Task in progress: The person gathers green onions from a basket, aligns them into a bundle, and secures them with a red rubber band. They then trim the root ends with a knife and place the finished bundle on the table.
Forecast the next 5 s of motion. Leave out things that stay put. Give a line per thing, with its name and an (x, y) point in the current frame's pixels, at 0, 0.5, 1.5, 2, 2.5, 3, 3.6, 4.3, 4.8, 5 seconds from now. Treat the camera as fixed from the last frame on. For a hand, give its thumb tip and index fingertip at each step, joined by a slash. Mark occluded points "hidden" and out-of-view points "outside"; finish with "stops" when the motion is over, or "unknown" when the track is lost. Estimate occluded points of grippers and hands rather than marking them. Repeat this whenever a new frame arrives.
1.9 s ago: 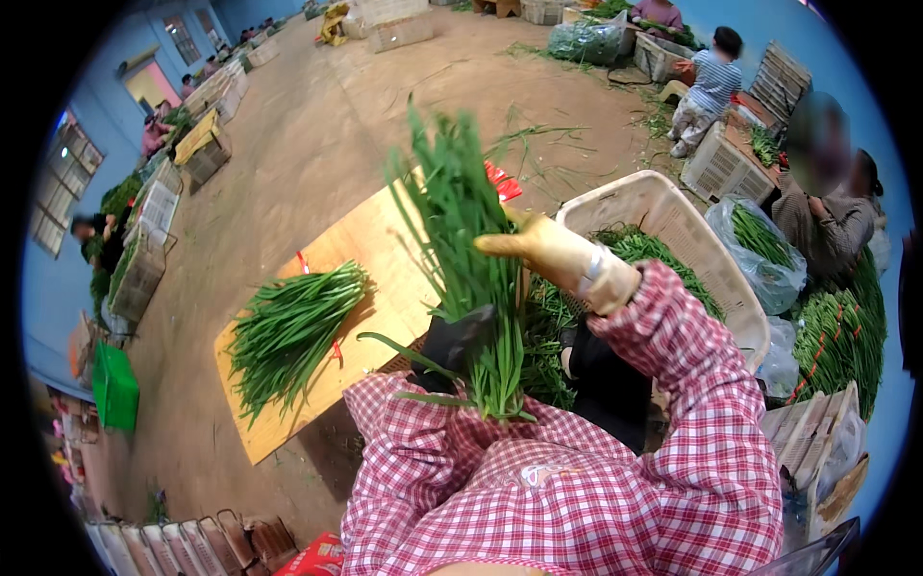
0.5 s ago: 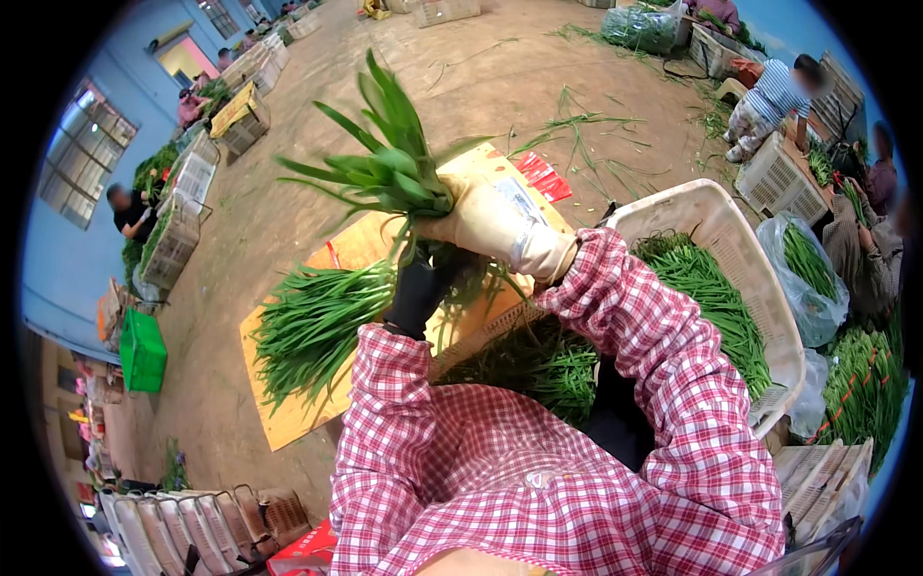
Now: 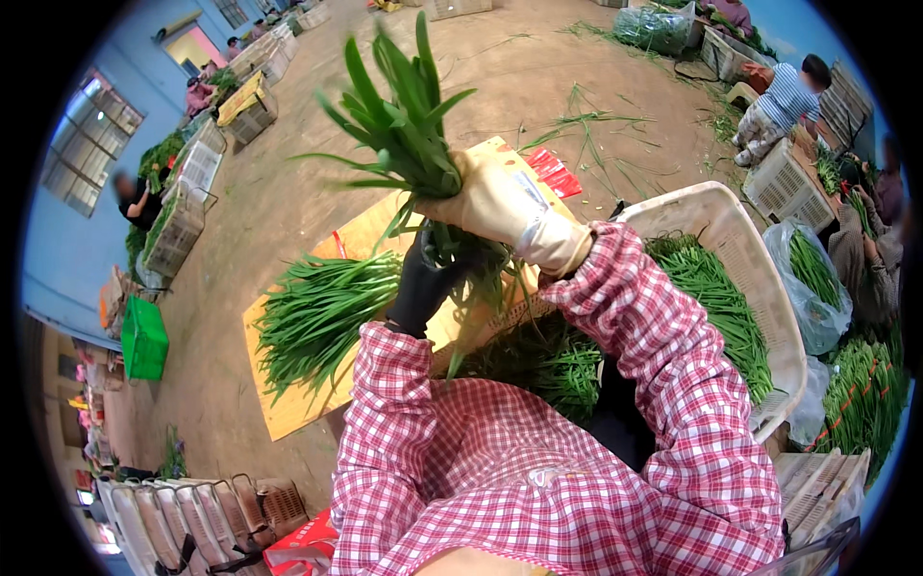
bunch of green onions: (430, 173) (397, 203) (391, 333) (398, 342) (386, 328) (373, 336) (389, 338) (382, 333) (391, 348) (394, 333)
loose green onion leaf: hidden hidden (515, 433) (520, 440) (520, 440) (495, 434) (489, 448) (483, 430) (488, 437) (500, 432)
left hand: (473, 256)/(460, 226) (476, 267)/(472, 246) (343, 311)/(357, 283) (353, 315)/(373, 293) (324, 310)/(347, 289) (298, 329)/(307, 307) (310, 321)/(326, 298) (302, 324)/(315, 305) (322, 321)/(336, 301) (329, 318)/(342, 300)
right hand: (412, 203)/(412, 177) (390, 252)/(389, 218) (515, 356)/(509, 328) (540, 334)/(525, 333) (534, 350)/(499, 331) (545, 347)/(528, 344) (482, 348)/(474, 332) (587, 366)/(596, 346) (508, 376)/(494, 365) (537, 368)/(532, 357)

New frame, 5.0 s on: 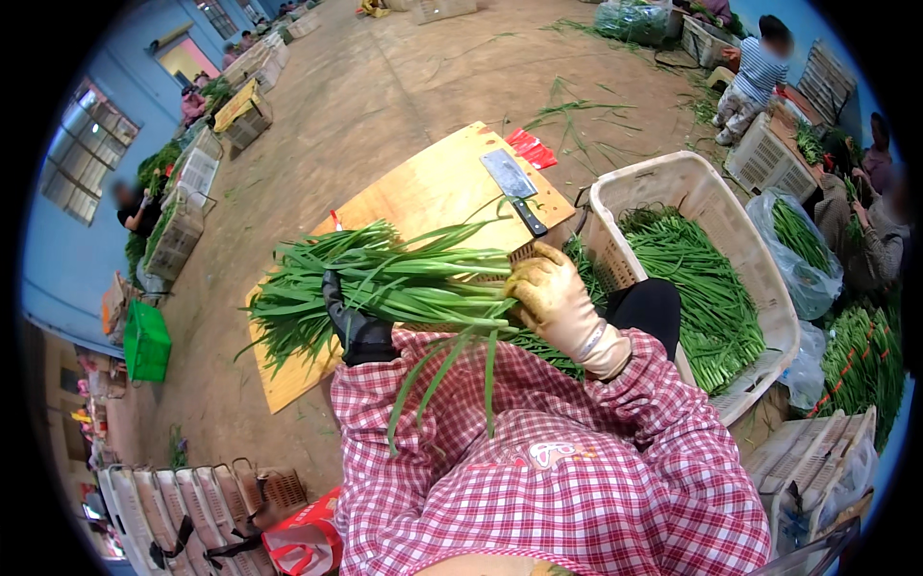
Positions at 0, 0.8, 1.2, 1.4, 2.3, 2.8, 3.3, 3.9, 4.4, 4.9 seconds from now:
bunch of green onions: (387, 288) (379, 277) (376, 280) (366, 278) (378, 279) (383, 276) (386, 279) (382, 278) (375, 275) (385, 275)
loose green onion leaf: (489, 382) (476, 371) (514, 376) (545, 343) hidden hidden hidden hidden hidden hidden
left hand: (328, 275)/(340, 258) (316, 271)/(330, 250) (317, 278)/(331, 257) (305, 284)/(318, 263) (310, 282)/(326, 261) (315, 273)/(331, 252) (320, 275)/(333, 252) (319, 280)/(331, 257) (305, 280)/(320, 257) (314, 273)/(330, 249)
right hand: (518, 309)/(511, 295) (479, 310)/(441, 298) (489, 310)/(483, 295) (540, 304)/(535, 291) (544, 334)/(557, 302) (478, 299)/(465, 304) (478, 305)/(468, 296) (535, 308)/(532, 303) (507, 274)/(497, 250) (486, 303)/(474, 279)

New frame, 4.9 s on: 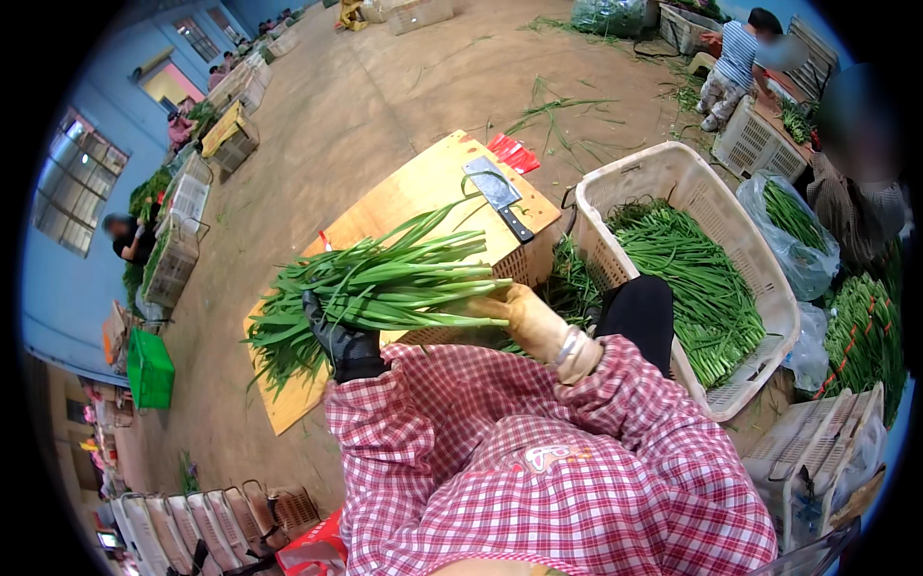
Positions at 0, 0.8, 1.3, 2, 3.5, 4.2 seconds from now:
bunch of green onions: (375, 292) (367, 290) (384, 297) (382, 305) (388, 314) (380, 317)
left hand: (305, 295)/(319, 271) (295, 303)/(305, 279) (310, 304)/(323, 281) (311, 310)/(320, 286) (304, 310)/(322, 283) (299, 317)/(306, 299)
right hand: (474, 315)/(462, 291) (575, 335)/(584, 317) (465, 283)/(457, 269) (530, 263)/(536, 261) (505, 278)/(476, 274) (538, 282)/(540, 278)

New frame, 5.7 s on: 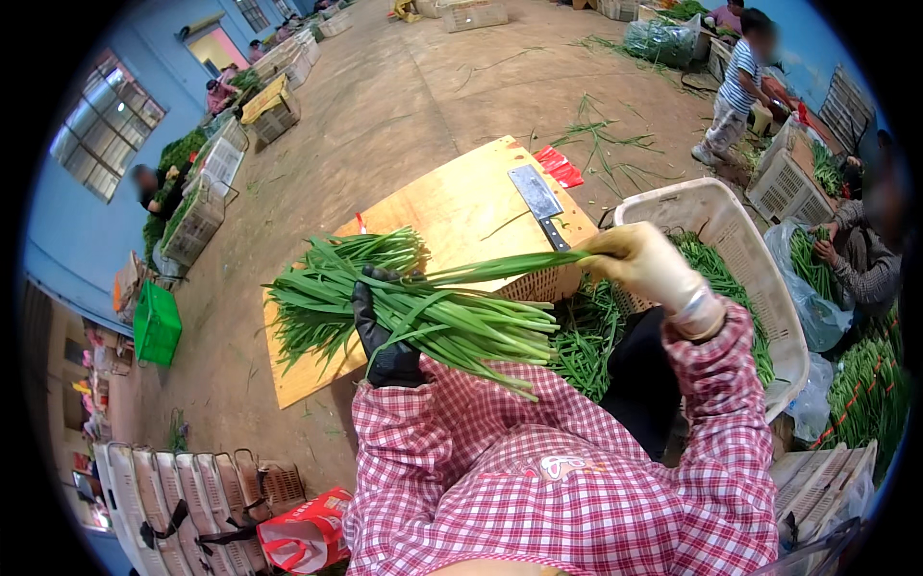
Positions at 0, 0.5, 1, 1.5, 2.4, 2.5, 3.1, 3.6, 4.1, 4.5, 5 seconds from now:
bunch of green onions: (418, 314) (365, 336) (366, 351) (368, 341) (510, 141) (520, 144) (492, 216) (477, 245) (485, 253) (481, 258) (498, 267)
single green onion stalk: (505, 265) (537, 118) (358, 233) hidden hidden hidden hidden hidden hidden hidden hidden
left hand: (356, 288)/(366, 270) (311, 335)/(317, 319) (318, 349)/(321, 337) (326, 331)/(333, 317) (445, 233)/(429, 207) (449, 245)/(440, 223) (468, 270)/(471, 259) (500, 292)/(514, 294) (507, 290)/(520, 291) (500, 295)/(515, 297) (501, 310)/(520, 316)
right hand: (588, 264)/(581, 255) (582, 141)/(569, 142) (402, 233)/(395, 225) (414, 323)/(400, 253) (466, 217)/(468, 190) (473, 217)/(475, 184) (479, 221)/(469, 225) (474, 249)/(486, 263) (524, 298)/(530, 284) (517, 315)/(522, 308) (520, 292)/(499, 296)

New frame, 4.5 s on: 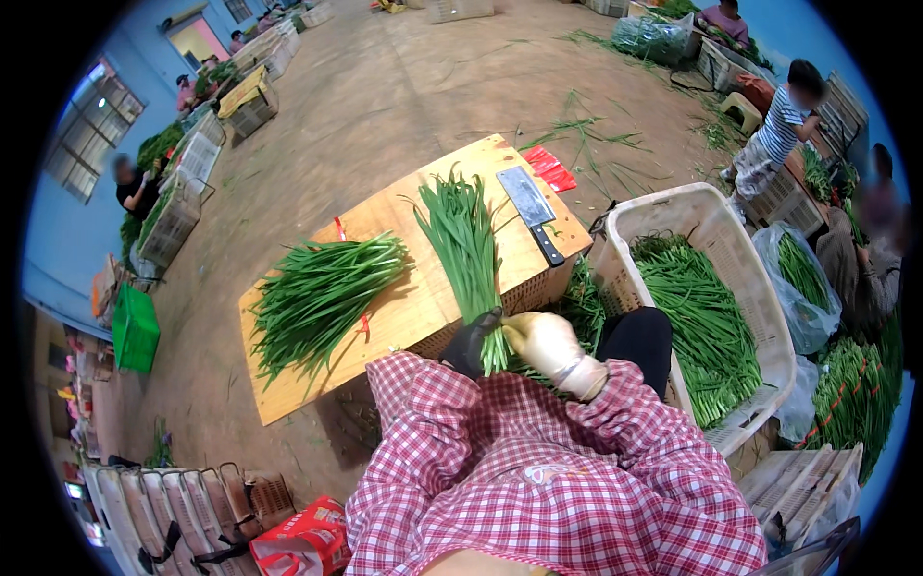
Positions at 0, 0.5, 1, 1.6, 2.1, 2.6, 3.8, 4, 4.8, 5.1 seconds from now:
bunch of green onions: (470, 266) (489, 277) (501, 179) (380, 249) (461, 225) (498, 217) (322, 286) (314, 290) stops
pile of green onions: (322, 295) (322, 295) (322, 295) (322, 295) (322, 295) (322, 295) (322, 295) (273, 322) (287, 316) (286, 318)
left hand: (490, 306)/(505, 307) (492, 324)/(512, 329) (497, 302)/(486, 273) (485, 276)/(480, 261) (500, 290)/(500, 291) (512, 304)/(496, 305) (354, 314)/(346, 300) (360, 277)/(346, 258) (370, 274)/(363, 255) (369, 274)/(363, 255)
right hand: (509, 328)/(514, 320) (511, 302)/(489, 307) (471, 273)/(468, 242) (452, 278)/(458, 240) (471, 259)/(471, 266) (499, 263)/(488, 259) (380, 254)/(373, 247) (382, 254)/(374, 245) (392, 259)/(373, 239) (394, 274)/(362, 239)

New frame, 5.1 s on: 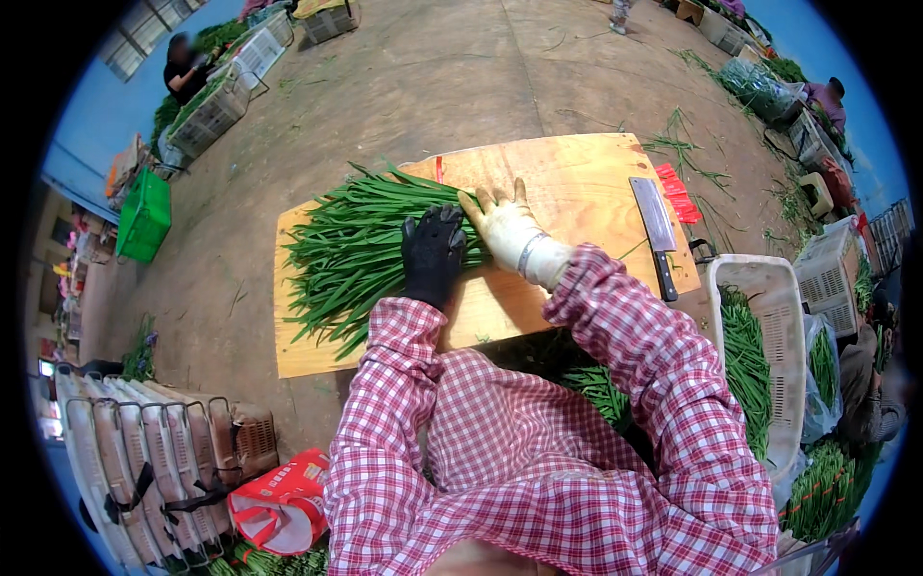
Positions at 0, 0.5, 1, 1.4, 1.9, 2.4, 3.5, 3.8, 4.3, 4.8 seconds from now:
bunch of green onions: (389, 242) (394, 244) (389, 235) (389, 234) (392, 240) (389, 248) (390, 269) (393, 263) (391, 271) (386, 267)
pile of green onions: (363, 274) (368, 273) (365, 265) (365, 264) (368, 274) (365, 286) (366, 302) stops
red tie band: (440, 170) (458, 291) (463, 240) (458, 248) (424, 179) (418, 186) (416, 206) stops
left hand: (459, 236)/(457, 212) (460, 238)/(459, 214) (454, 235)/(454, 212) (457, 240)/(453, 213) (464, 249)/(468, 227) (460, 250)/(464, 231) stops
right hand: (489, 245)/(466, 194) (467, 311)/(470, 305) (457, 216)/(463, 215) (447, 234)/(444, 202) (478, 262)/(456, 207) (476, 260)/(457, 200) (485, 274)/(451, 245) (484, 247)/(465, 185) (484, 271)/(456, 226) (416, 198)/(410, 189)

